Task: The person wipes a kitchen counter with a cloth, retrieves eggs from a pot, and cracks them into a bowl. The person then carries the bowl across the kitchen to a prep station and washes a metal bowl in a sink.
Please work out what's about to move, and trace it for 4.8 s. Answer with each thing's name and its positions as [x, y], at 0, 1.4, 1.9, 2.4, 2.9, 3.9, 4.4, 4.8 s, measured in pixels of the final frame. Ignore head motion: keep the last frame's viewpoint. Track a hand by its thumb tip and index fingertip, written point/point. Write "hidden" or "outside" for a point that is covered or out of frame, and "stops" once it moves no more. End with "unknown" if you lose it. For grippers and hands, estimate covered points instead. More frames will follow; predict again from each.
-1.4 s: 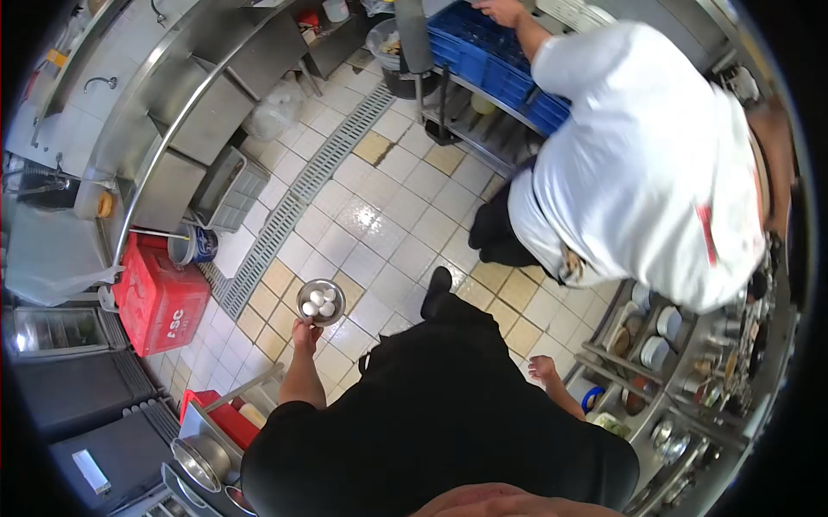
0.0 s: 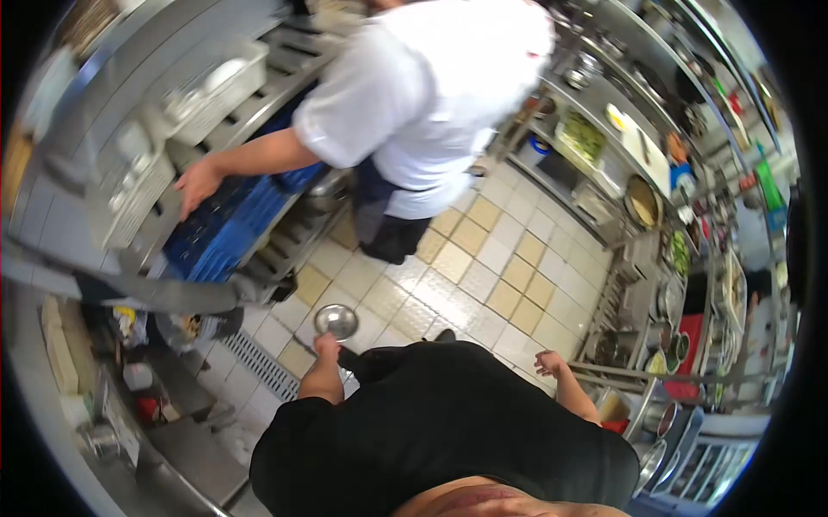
small steel bowl: [336, 322] [574, 111] [572, 80] stops
steel bowl with food residue: hidden [583, 76] [574, 79] [576, 77] [563, 79] [531, 69] stops
left hand: [330, 332]/[327, 333] [575, 106]/[574, 107] [589, 105]/[588, 110] [571, 87]/[572, 91] [559, 81]/[559, 82] [531, 71]/[531, 74] [545, 107]/[544, 114] [545, 157]/[541, 163]
right hand: [537, 360]/[533, 356] [619, 116]/[618, 120] [583, 84]/[586, 87] [587, 80]/[586, 80] [581, 77]/[580, 76] [610, 99]/[609, 100] [621, 119]/[621, 122] [618, 117]/[615, 120]

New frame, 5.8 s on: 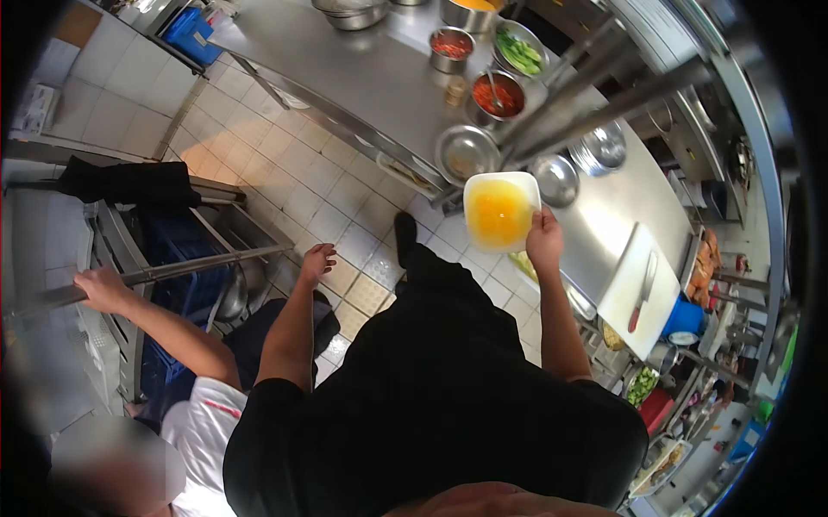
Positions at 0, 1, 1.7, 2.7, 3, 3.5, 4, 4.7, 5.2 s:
white square bowl of cracked eggs: [502, 211] [128, 32] outside outside outside outside outside outside outside
left hand: [330, 245]/[334, 246] [198, 159]/[203, 161] [153, 115]/[155, 120] outside outside outside outside outside outside
right hand: [538, 214]/[532, 207] [236, 33]/[237, 37] [186, 4]/[188, 5] outside outside outside outside outside outside

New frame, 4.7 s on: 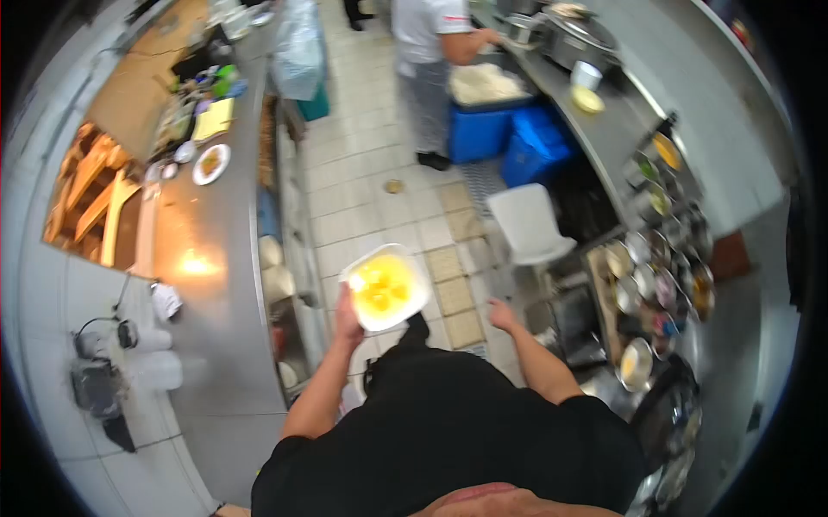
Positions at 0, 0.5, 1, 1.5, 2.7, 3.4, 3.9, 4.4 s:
white square bowl of cracked eggs: [386, 287] [379, 185] [351, 142] [360, 126] [425, 168] [457, 158] [452, 158] [433, 168]
left hand: [346, 283]/[369, 277] [345, 177]/[361, 175] [318, 143]/[333, 141] [327, 132]/[342, 129] [391, 157]/[408, 160] [425, 150]/[441, 150] [419, 151]/[436, 150] [399, 158]/[416, 160]
right hand: [493, 313]/[488, 301] [505, 284]/[502, 288] [481, 203]/[474, 204] [479, 180]/[480, 187] [515, 249]/[524, 250] [548, 59]/[539, 29] [541, 104]/[547, 95] [543, 274]/[540, 270]

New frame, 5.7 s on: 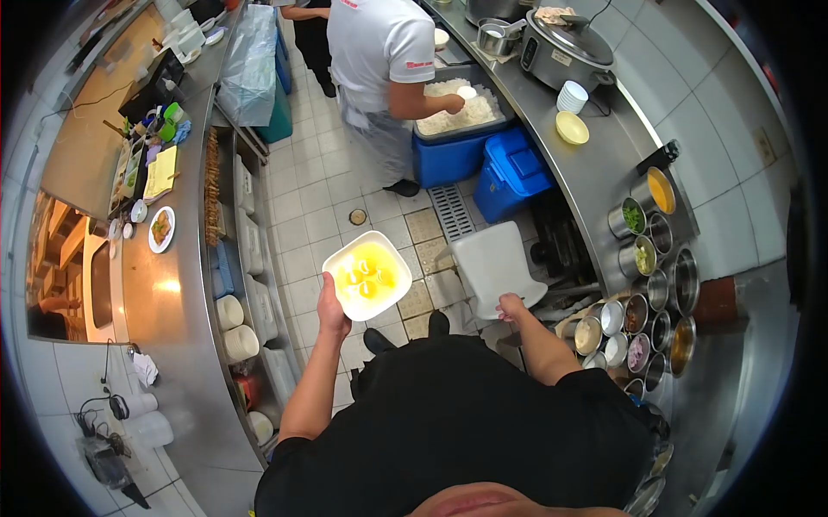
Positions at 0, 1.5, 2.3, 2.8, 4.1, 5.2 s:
white square bowl of cracked eggs: [367, 275] [287, 212] [241, 126] [239, 75] outside outside
left hand: [326, 273]/[349, 265] [251, 209]/[274, 204] [217, 129]/[232, 126] [221, 73]/[235, 74] outside outside
right hand: [502, 299]/[498, 300] [422, 139]/[422, 145] [283, 53]/[301, 42] [292, 28]/[309, 18] [364, 3]/[371, 6] [380, 0]/[381, 5]

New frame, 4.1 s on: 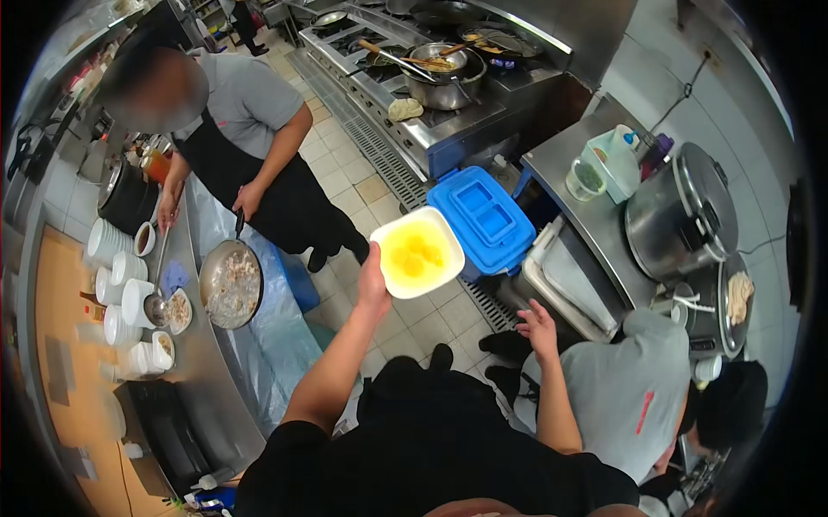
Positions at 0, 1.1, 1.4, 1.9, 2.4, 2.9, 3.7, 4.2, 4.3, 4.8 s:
white square bowl of cracked eggs: [417, 252] [328, 8] [303, 5] [267, 21] [240, 32] [224, 45] [196, 52] [180, 66] [178, 69] [178, 89]
left hand: [373, 243]/[396, 238] [307, 17]/[320, 18] [286, 15]/[297, 16] [255, 29]/[265, 30] [229, 42]/[238, 42] [213, 55]/[222, 54] [190, 62]/[195, 62] [176, 76]/[179, 77] [175, 78]/[177, 80] [189, 74]/[193, 78]
right hand: [528, 312]/[531, 301] [460, 173]/[461, 179] [416, 87]/[417, 91] [388, 92]/[392, 98] [342, 81]/[346, 85] [312, 67]/[316, 71] [203, 45]/[204, 49] [184, 62]/[184, 66] [181, 66]/[181, 69] [180, 87]/[181, 91]

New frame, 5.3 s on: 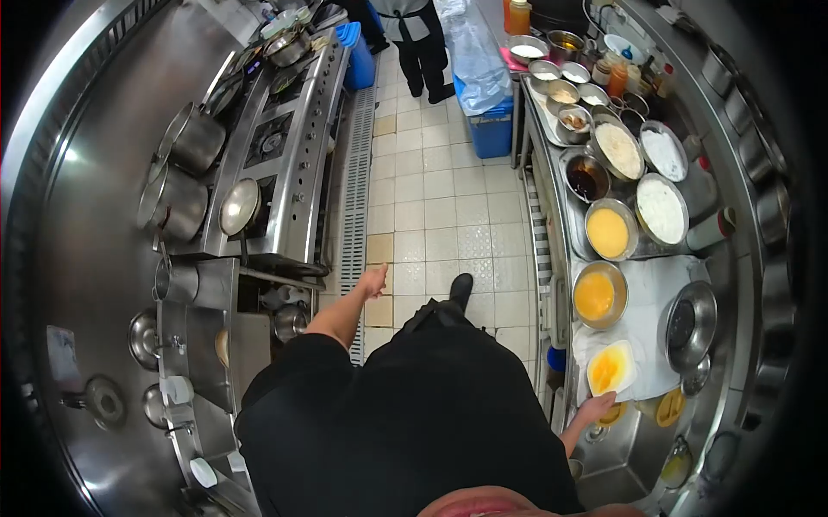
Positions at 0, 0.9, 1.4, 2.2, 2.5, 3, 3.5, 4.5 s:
left hand: [386, 264]/[386, 280] [376, 219]/[373, 218] [376, 242]/[374, 247] [370, 210]/[373, 218] [350, 279]/[352, 279] [381, 262]/[384, 264] [406, 320]/[407, 321] [600, 460]/[597, 460]
right hand: [614, 392]/[610, 390] [497, 191]/[503, 205] [494, 349]/[500, 353] [479, 177]/[481, 185] [508, 224]/[510, 231] [514, 299]/[514, 307] [533, 399]/[531, 399] [614, 486]/[613, 479]

